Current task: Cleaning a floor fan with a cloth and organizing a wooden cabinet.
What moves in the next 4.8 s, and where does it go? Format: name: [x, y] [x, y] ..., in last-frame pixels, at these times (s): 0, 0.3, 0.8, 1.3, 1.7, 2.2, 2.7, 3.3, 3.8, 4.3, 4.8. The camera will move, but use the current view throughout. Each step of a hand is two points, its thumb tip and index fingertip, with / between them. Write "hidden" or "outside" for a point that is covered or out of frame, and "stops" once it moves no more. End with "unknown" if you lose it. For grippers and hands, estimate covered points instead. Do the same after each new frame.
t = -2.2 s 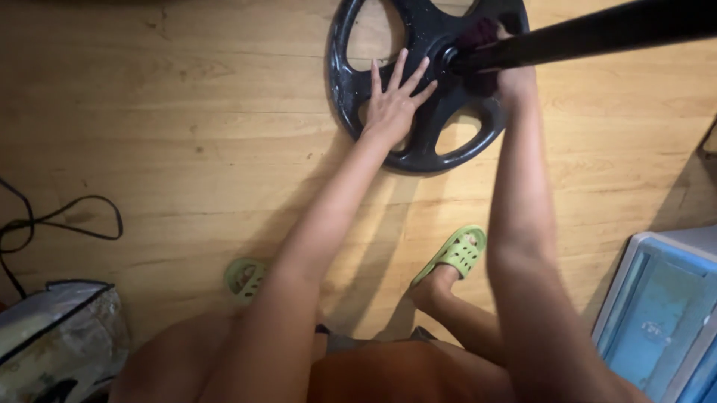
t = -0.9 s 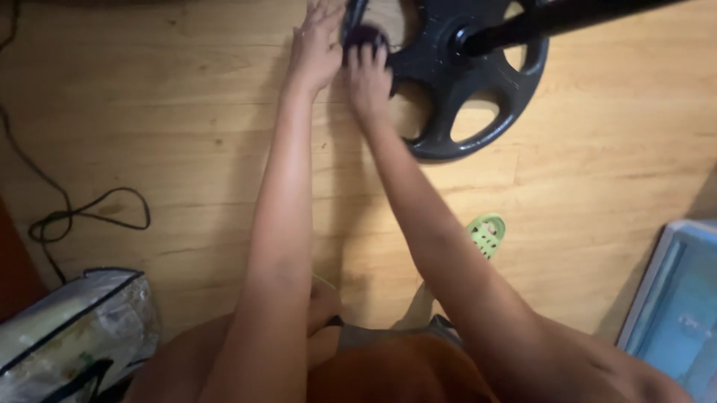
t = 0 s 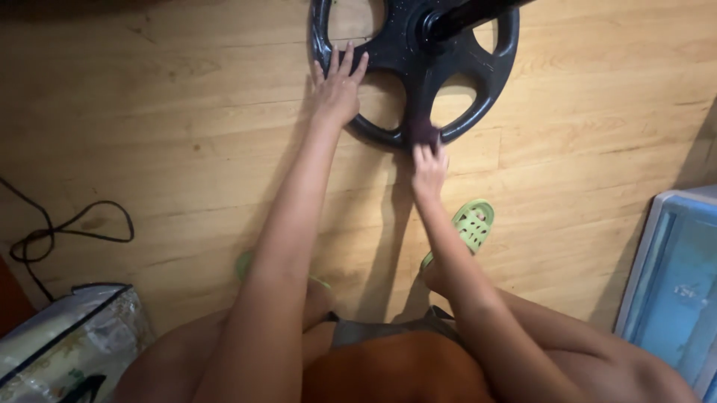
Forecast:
black pedestal fan: [437, 31] [437, 31] [437, 31] [437, 31] [437, 31] [437, 31] [437, 31] outside outside outside outside
dark maroon cloth: [422, 134] [428, 103] [492, 66] outside outside [525, 61] outside outside [582, 13] outside outside
left hand: [344, 93]/[366, 51] [344, 92]/[365, 50] [340, 88]/[360, 45] [335, 91]/[358, 47] [338, 83]/[362, 60] [348, 83]/[370, 49] [392, 77]/[417, 5] [403, 56]/[415, 10] [555, 42]/outside outside outside
right hand: [419, 151]/[417, 134] [420, 125]/[418, 110] [478, 71]/[488, 55] outside [494, 0]/outside [545, 52]/[536, 35] outside outside outside outside outside

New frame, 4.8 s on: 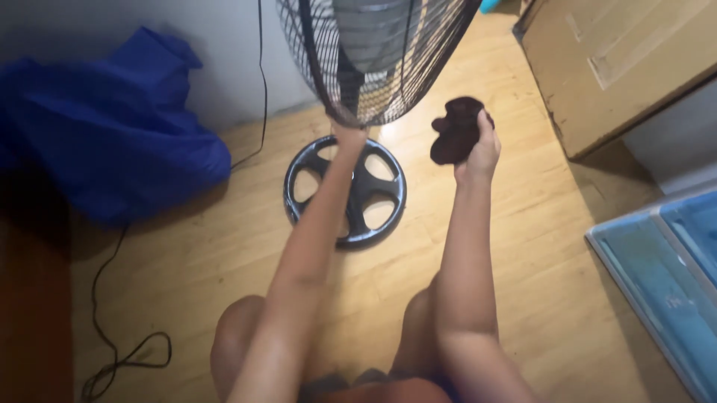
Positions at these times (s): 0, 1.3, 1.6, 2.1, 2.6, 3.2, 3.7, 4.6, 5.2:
black pedestal fan: [353, 78] [290, 19] [304, 27] [316, 1] [316, 1] [316, 1] [316, 1] outside outside
dark maroon cloth: [457, 130] [434, 130] [395, 111] outside [329, 47] outside outside outside outside
left hand: [366, 115]/[351, 99] [306, 42]/[298, 41] [317, 63]/[291, 49] [277, 157]/[267, 142] [140, 61]/[111, 36] outside/[16, 169] outside outside outside
right hand: [489, 112]/[476, 102] [441, 110]/[436, 107] [411, 101]/[398, 90] [311, 17]/outside [323, 81]/[318, 55] outside outside outside outside

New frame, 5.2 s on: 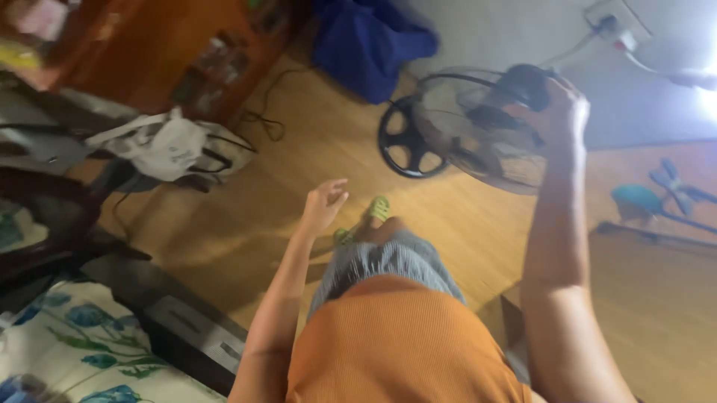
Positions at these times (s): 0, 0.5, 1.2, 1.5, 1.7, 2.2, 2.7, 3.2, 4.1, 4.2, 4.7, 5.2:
black pedestal fan: [482, 129] [480, 123] [361, 198] [313, 215] [312, 220] [323, 218] [323, 223] stops
dark maroon cloth: [524, 87] [518, 87] [342, 204] [259, 255] [252, 258] [302, 191] [289, 210] [345, 177] [316, 193] [320, 191] [286, 208] [353, 187]
left hand: [344, 196]/[342, 181] [282, 256]/[278, 245] [286, 245]/[272, 226] [257, 270]/[249, 253] [253, 275]/[245, 261] [269, 261]/[259, 247] [261, 252]/[264, 241] stops
right hand: [506, 112]/[537, 88] [499, 107]/[524, 88] [333, 236]/[348, 206] [262, 283]/[264, 258] [263, 275]/[263, 257] [304, 188]/[304, 185] [303, 210]/[292, 215] [356, 182]/[346, 178] [320, 194]/[309, 188] [330, 192]/[318, 187] [308, 203]/[293, 204] [364, 184]/[354, 186]

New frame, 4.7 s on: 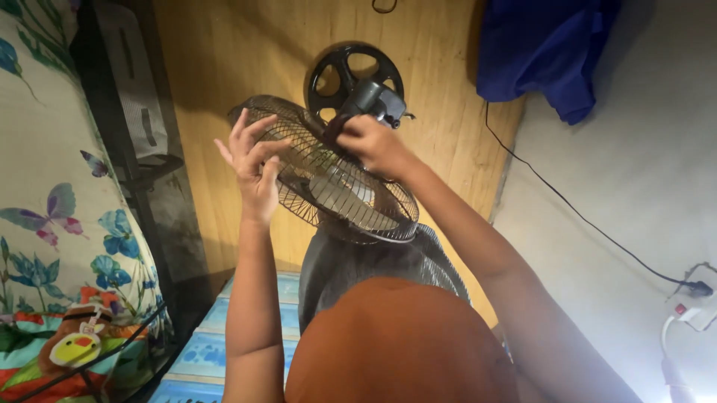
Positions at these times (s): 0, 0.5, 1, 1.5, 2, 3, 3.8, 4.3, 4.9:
black pedestal fan: [338, 159] [355, 153] [358, 146] [343, 148] [339, 152] [320, 186] [331, 190] [318, 191] [313, 209]
dark maroon cloth: [337, 130] [399, 163] [360, 78] [371, 88] [406, 142] [402, 99] [404, 115] [368, 137] [429, 143]
right hand: [360, 148]/[348, 134] [409, 173]/[402, 164] [375, 95]/[367, 85] [372, 84]/[368, 91] [413, 126]/[406, 118] [377, 64]/[370, 77] [388, 86]/[389, 96] [384, 143]/[374, 133] [435, 154]/[432, 136]

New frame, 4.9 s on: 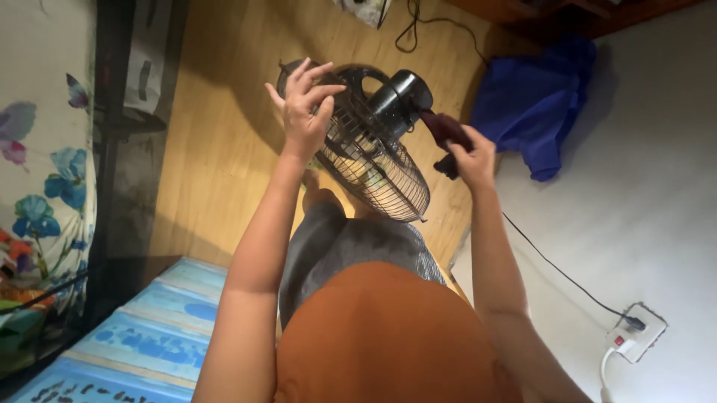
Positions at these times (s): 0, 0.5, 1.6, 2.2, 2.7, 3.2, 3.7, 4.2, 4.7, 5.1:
black pedestal fan: [364, 137] [338, 148] [314, 153] [469, 268] [519, 310] [546, 280] hidden hidden hidden hidden
dark maroon cloth: [448, 137] [445, 159] [370, 169] [525, 317] [528, 274] [441, 109] [340, 76] outside outside outside
left hand: [332, 100]/[343, 92] [327, 112]/[327, 77] [298, 151]/[318, 107] [317, 163]/[342, 132] [339, 158]/[360, 130] [369, 120]/[371, 96] [338, 114]/[326, 96] [222, 10]/outside outside outside
right hand: [451, 147]/[453, 132] [444, 151]/[458, 141] [349, 172]/[369, 173] [506, 313]/[515, 306] [512, 269]/[518, 281] [435, 115]/[438, 107] [352, 92]/[332, 63] outside outside outside

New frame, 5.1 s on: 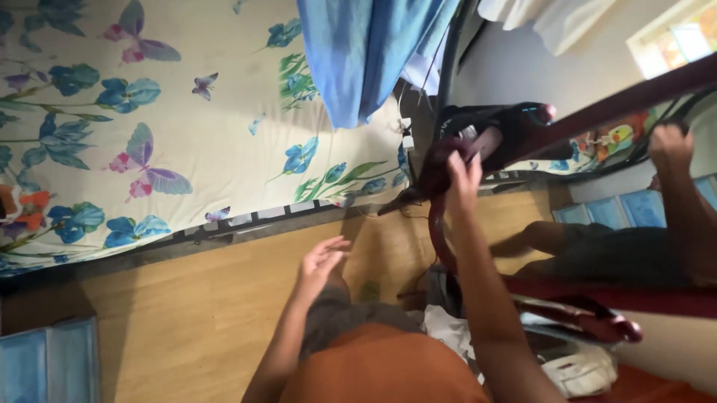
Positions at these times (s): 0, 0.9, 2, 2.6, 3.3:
dark maroon cloth: [448, 162] hidden [457, 43] [449, 77] [448, 81]
left hand: [338, 255]/[341, 240] [321, 153]/[324, 147] [372, 140]/[373, 134] [361, 157]/[361, 152] [368, 160]/[367, 154]
right hand: [455, 157]/[454, 147] outside [451, 49]/[467, 35] [444, 79]/[462, 62] [440, 89]/[458, 71]

